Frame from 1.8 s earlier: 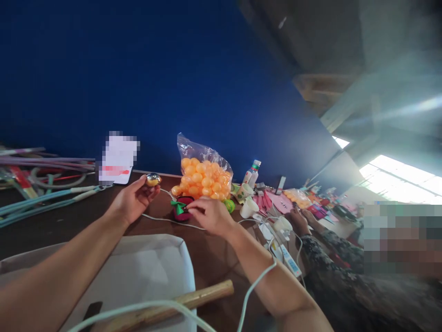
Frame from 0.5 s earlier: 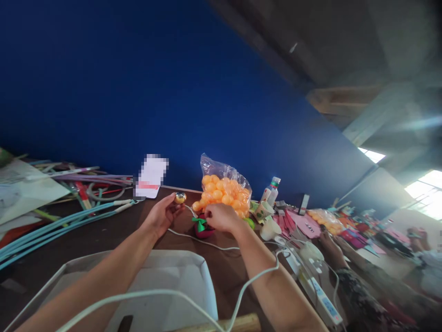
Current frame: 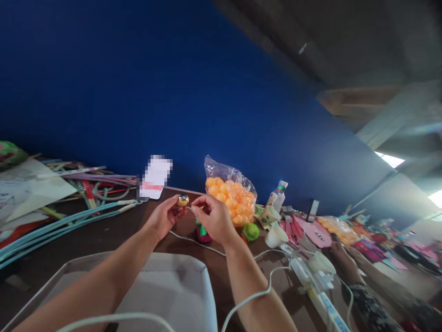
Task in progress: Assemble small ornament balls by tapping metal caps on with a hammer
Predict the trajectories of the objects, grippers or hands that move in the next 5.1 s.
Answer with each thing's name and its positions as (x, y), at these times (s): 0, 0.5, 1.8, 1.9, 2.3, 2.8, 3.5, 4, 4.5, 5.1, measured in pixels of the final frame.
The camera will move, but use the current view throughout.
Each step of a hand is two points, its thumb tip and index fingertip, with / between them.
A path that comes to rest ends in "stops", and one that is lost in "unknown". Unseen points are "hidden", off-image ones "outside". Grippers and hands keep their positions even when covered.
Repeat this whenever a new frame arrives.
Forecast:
right hand: (193, 208)/(192, 207) (186, 218)/(188, 217) (177, 223)/(178, 223) (177, 223)/(178, 223) (176, 224)/(178, 224) (175, 225)/(177, 224) (173, 226)/(175, 226) (173, 227)/(173, 226) (174, 224)/(176, 224) (192, 207)/(194, 208)

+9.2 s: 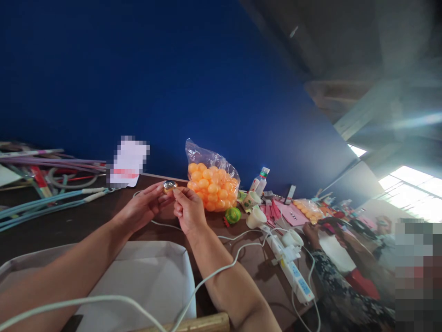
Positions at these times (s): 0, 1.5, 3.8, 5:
wooden-handled hammer: (183, 326) (183, 326) (98, 331) (185, 233)
right hand: (174, 189)/(176, 192) (174, 189)/(175, 192) outside/(145, 329) (177, 210)/(170, 211)

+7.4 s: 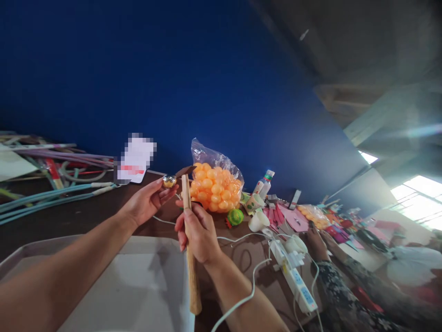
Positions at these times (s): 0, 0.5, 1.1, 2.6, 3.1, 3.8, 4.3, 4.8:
wooden-handled hammer: (189, 230) (186, 232) (189, 231) outside (222, 321) hidden hidden hidden
right hand: (183, 207)/(175, 204) (178, 208)/(172, 208) (184, 208)/(175, 204) outside (194, 207)/(191, 210) (195, 213)/(193, 212) (194, 214)/(191, 213) (195, 210)/(192, 211)

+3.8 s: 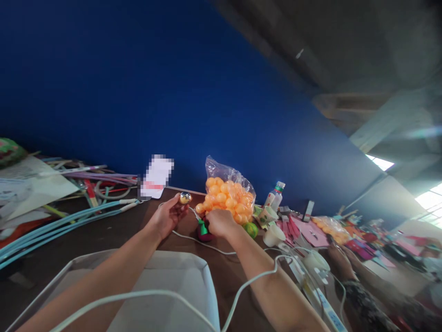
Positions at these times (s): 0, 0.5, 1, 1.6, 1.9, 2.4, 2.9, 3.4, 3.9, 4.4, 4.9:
thin metal pin: hidden hidden hidden hidden (206, 201) (198, 211) (193, 207) (192, 206) (191, 206) hidden hidden
right hand: (212, 227)/(209, 227) (211, 228)/(207, 227) (212, 224)/(208, 225) (216, 211)/(215, 214) (207, 205)/(205, 206) (200, 214)/(204, 211) (194, 212)/(196, 213) (195, 207)/(196, 211) (194, 207)/(195, 209) (191, 208)/(193, 210) (189, 209)/(190, 208)

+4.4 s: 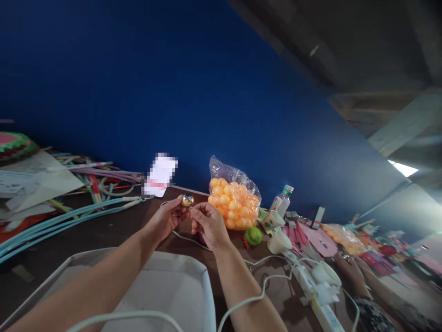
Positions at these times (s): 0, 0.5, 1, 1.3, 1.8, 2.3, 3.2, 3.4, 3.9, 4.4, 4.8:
left hand: (183, 198)/(188, 200) (183, 199)/(189, 200) (184, 200)/(190, 201) (185, 200)/(191, 201) (189, 200)/(191, 200) stops
right hand: (192, 209)/(194, 211) (190, 210)/(191, 209) (194, 205)/(196, 206) stops

